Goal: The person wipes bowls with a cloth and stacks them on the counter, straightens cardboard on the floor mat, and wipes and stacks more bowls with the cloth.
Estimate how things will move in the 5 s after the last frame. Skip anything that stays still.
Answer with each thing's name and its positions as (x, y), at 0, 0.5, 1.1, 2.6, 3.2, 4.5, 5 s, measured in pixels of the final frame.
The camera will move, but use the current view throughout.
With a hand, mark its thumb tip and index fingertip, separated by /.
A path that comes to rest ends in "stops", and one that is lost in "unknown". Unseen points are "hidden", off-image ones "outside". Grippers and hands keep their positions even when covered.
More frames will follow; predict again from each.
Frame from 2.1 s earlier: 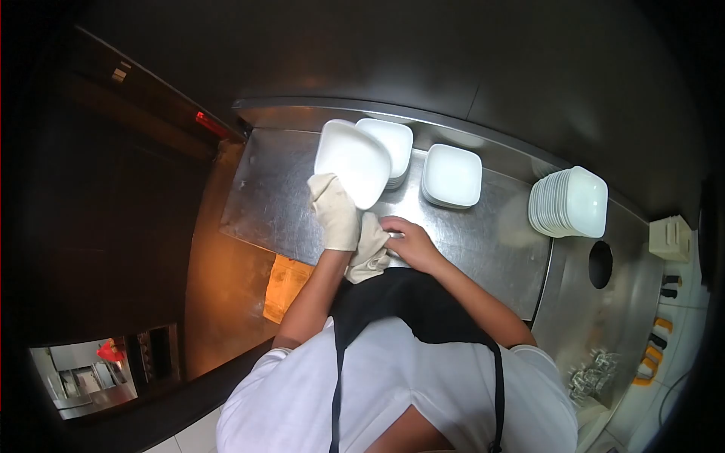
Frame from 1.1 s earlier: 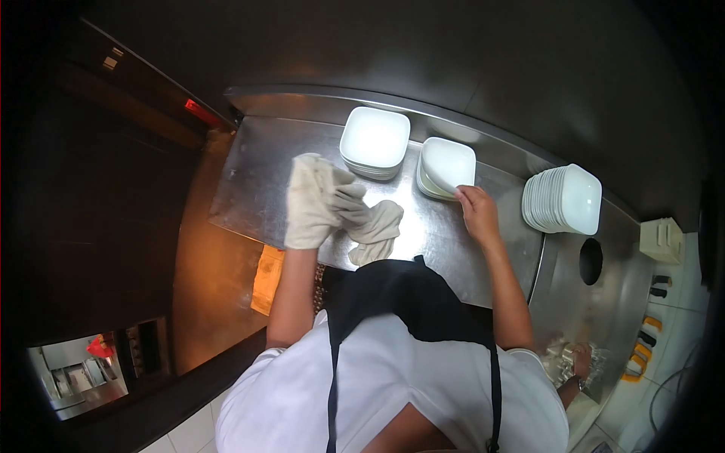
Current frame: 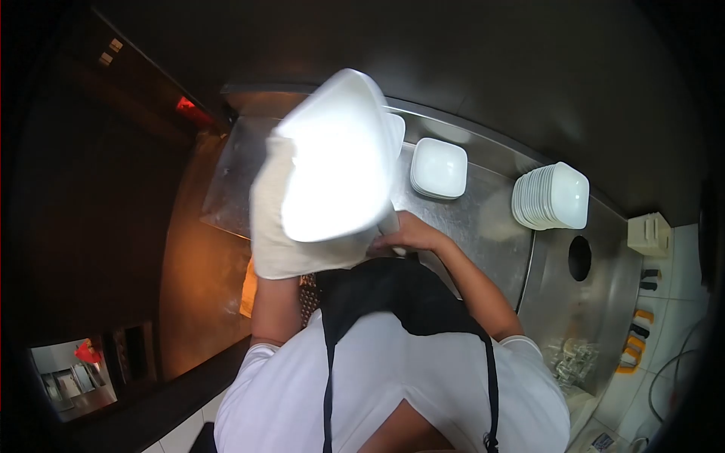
cream cloth: (292, 243) (372, 180) (323, 212) (370, 197) (361, 195) (346, 216) (300, 207)
white square bowl: (338, 159) (346, 169) (361, 164) (338, 152) (374, 132) stops
white square bowl: (439, 168) (439, 168) (439, 168) (439, 168) (439, 168) (405, 187) (235, 150)
left hand: (279, 144)/(315, 134) (342, 171)/(334, 145) (333, 184)/(335, 168) (330, 163)/(325, 154) (356, 158)/(353, 155) (402, 196)/(390, 177) (238, 171)/(224, 153)
right hand: (380, 244)/(375, 226) (389, 162)/(387, 138) (356, 204)/(353, 186) (390, 211)/(388, 192) (404, 223)/(407, 207) (420, 227)/(427, 197) (407, 237)/(403, 223)

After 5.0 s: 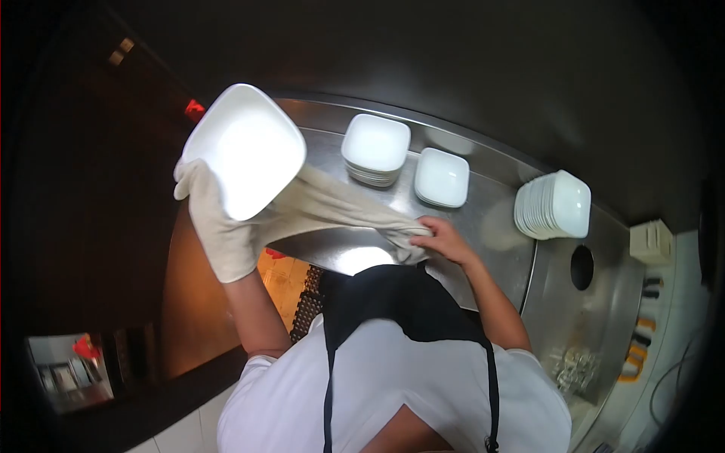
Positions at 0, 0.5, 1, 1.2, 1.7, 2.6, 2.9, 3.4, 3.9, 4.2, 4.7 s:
cream cloth: (306, 210) (320, 225) (329, 235) (325, 222) (336, 207) (371, 202) (373, 206) (362, 212) (351, 232) (310, 237) (377, 229)
white square bowl: (246, 149) (332, 175) (334, 170) (350, 177) (357, 169) (399, 128) stops
white square bowl: (442, 178) (442, 178) (442, 178) (442, 178) (442, 178) (442, 178) (442, 178) (458, 176) (404, 191) (375, 186) (331, 168)
left hand: (247, 170)/(235, 153) (338, 207)/(317, 183) (347, 205)/(319, 175) (354, 201)/(342, 175) (331, 178)/(329, 167) (369, 169)/(371, 165) (358, 162)/(364, 170) (362, 182)/(371, 179) (378, 181)/(391, 172) (325, 167)/(344, 157) (303, 195)/(289, 177)
right hand: (409, 243)/(406, 230) (360, 202)/(354, 184) (388, 200)/(387, 181) (405, 186)/(407, 155) (388, 183)/(381, 166) (434, 216)/(429, 207) (446, 207)/(444, 202) (476, 194)/(469, 197) (424, 239)/(437, 208) (394, 239)/(387, 214) (435, 211)/(423, 177)

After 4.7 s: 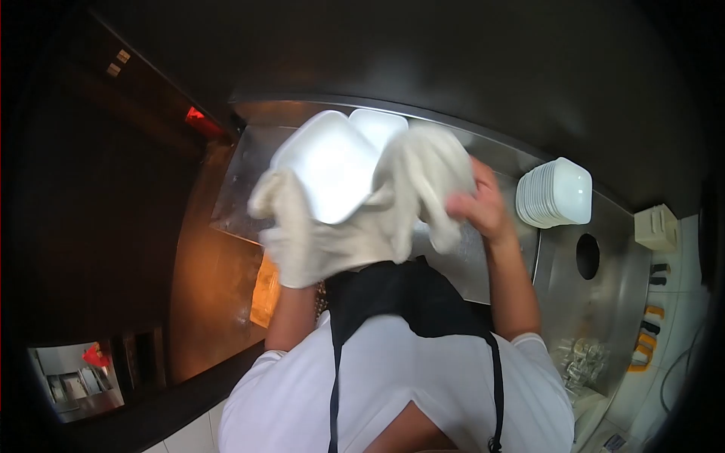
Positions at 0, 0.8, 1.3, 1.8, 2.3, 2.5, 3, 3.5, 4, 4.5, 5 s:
cream cloth: (374, 221) (338, 222) (348, 231) (361, 203) (384, 191) (374, 197) (362, 197) (349, 198) (352, 207) (330, 225) (311, 211)
white square bowl: (327, 164) (369, 175) (349, 168) (392, 211) (353, 144) (369, 131) stops
white square bowl: (452, 158) (452, 158) (452, 158) (452, 158) (452, 158) (452, 158) (452, 158) (452, 158) (470, 157) (392, 188) (268, 162)
left hand: (301, 192)/(286, 175) (346, 185)/(332, 165) (327, 173)/(325, 166) (390, 187)/(388, 178) (336, 155)/(334, 152) (354, 164)/(351, 159) (365, 157)/(360, 151) (321, 157)/(344, 163) (377, 200)/(371, 181) (362, 181)/(369, 171) (231, 165)/(244, 156)
right hand: (429, 199)/(416, 167) (391, 174)/(398, 157) (411, 195)/(408, 178) (399, 162)/(375, 158) (421, 197)/(398, 198) (430, 205)/(410, 206) (406, 225)/(412, 223) (445, 209)/(444, 206) (487, 188)/(480, 187) (414, 224)/(434, 166) (412, 243)/(411, 229)

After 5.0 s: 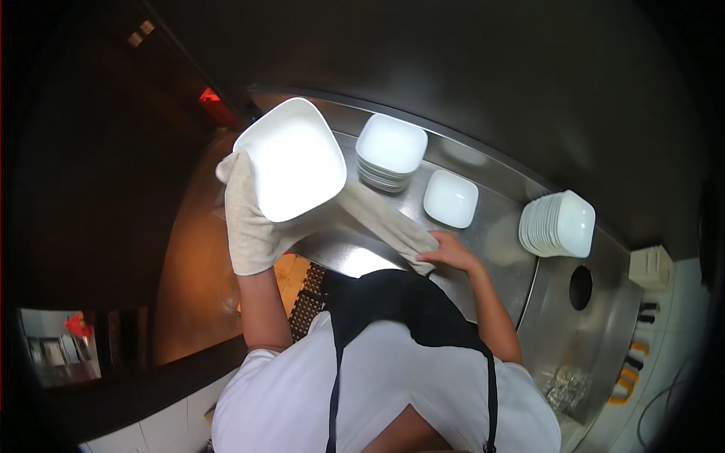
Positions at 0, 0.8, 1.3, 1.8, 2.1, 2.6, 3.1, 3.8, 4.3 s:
cream cloth: (323, 213) (355, 227) (336, 224) (385, 192) (377, 205) (384, 168) (375, 200) (366, 205) (364, 221)
white square bowl: (291, 159) (403, 180) (383, 176) (395, 230) (332, 193) (361, 202) (396, 132) (397, 139) (397, 139)
white square bowl: (451, 198) (451, 198) (451, 198) (451, 198) (451, 198) (451, 198) (451, 198) (451, 198) (508, 253)
left hand: (251, 156)/(264, 148) (370, 207)/(362, 186) (347, 171)/(351, 160) (388, 197)/(381, 179) (367, 197)/(367, 177) (381, 204)/(375, 182) (378, 163)/(377, 154) (347, 155)/(370, 170) (383, 209)/(376, 187)
right hand: (416, 256)/(416, 242) (373, 188)/(383, 172) (366, 224)/(371, 205) (412, 205)/(396, 182) (385, 217)/(372, 202) (389, 174)/(372, 166) (405, 239)/(411, 249) (453, 228)/(455, 220) (496, 286)/(496, 283)

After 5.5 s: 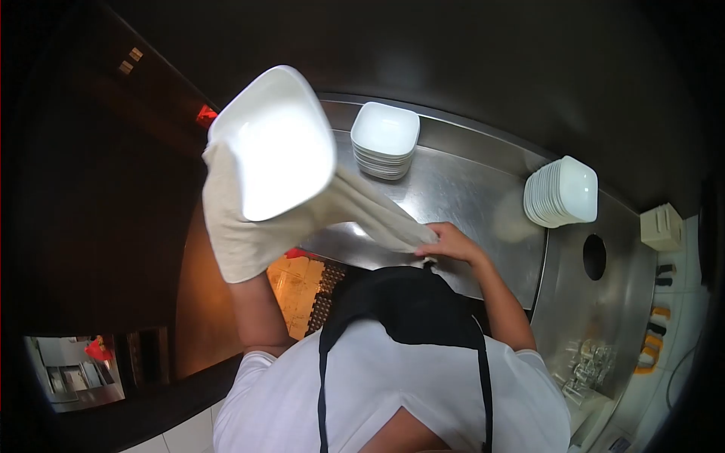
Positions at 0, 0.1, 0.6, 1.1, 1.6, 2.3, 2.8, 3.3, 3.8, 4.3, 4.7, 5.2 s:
cream cloth: (312, 221) (312, 210) (340, 220) (341, 221) (339, 227) (393, 166) (370, 202) (374, 186) (376, 190) (378, 191) (370, 194) (342, 206)
white square bowl: (275, 143) (256, 154) (367, 162) (371, 176) (350, 158) (372, 198) (378, 122) (390, 122) stops
tall stack of white bowls: (560, 193) (560, 193) (560, 193) (560, 193) (560, 193) (560, 193) (560, 193) (560, 193) (545, 183) (510, 166) (498, 164) (498, 164)
white square bowl: (579, 189) (579, 189) (579, 189) (579, 189) (579, 189) (579, 189) (579, 189) (579, 189) (558, 179) (516, 162) (510, 160) (512, 154)
left hand: (255, 154)/(260, 138) (246, 171)/(231, 149) (346, 178)/(351, 166) (348, 174)/(344, 157) (351, 173)/(343, 152) (378, 181)/(372, 168) (366, 161)/(363, 150) (381, 153)/(381, 147) (378, 146)/(377, 146) (388, 161)/(380, 158) (374, 179)/(362, 165) (321, 166)/(330, 169)
right hand: (417, 254)/(417, 238) (434, 246)/(433, 229) (373, 203)/(375, 186) (388, 197)/(388, 172) (406, 208)/(399, 182) (395, 173)/(383, 163) (441, 225)/(444, 204) (597, 189)/(597, 188) (568, 190)/(569, 176) (530, 174)/(533, 162) (525, 168)/(537, 159) (515, 185)/(515, 183)

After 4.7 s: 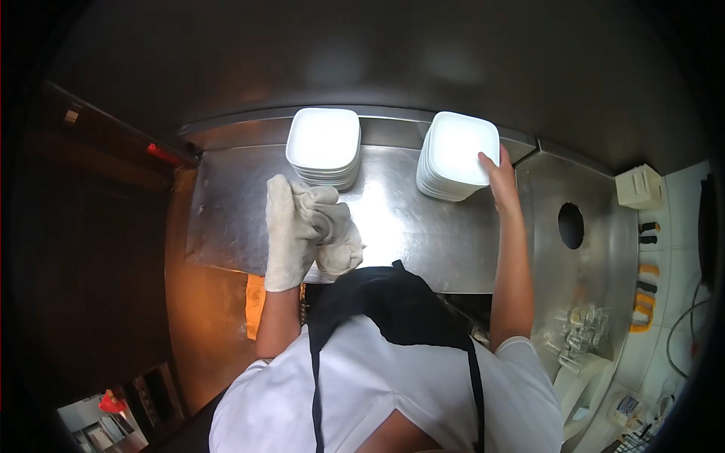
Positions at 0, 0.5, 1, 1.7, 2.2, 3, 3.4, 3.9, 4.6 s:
cream cloth: (312, 226) (287, 243) (285, 250) (289, 252) (262, 249) (296, 261) (298, 243) (273, 247) (303, 246)
white square bowl: (464, 148) (465, 147) (464, 147) (460, 145) (462, 130) (235, 190) (239, 198) (299, 203) (291, 188)
left hand: (314, 208)/(297, 198) (256, 206)/(267, 206) (278, 225)/(264, 218) (295, 230)/(276, 218) (287, 231)/(270, 212) (215, 204)/(189, 171) (215, 223)/(188, 211) (271, 218)/(246, 205) (303, 226)/(293, 200)
right hand: (483, 156)/(495, 143) (472, 182)/(472, 178) (474, 179)/(474, 177) (481, 125)/(490, 119) (493, 118)/(494, 118) (377, 238)/(364, 226) (412, 228)/(385, 210) (317, 194)/(311, 180) (336, 251)/(329, 207)

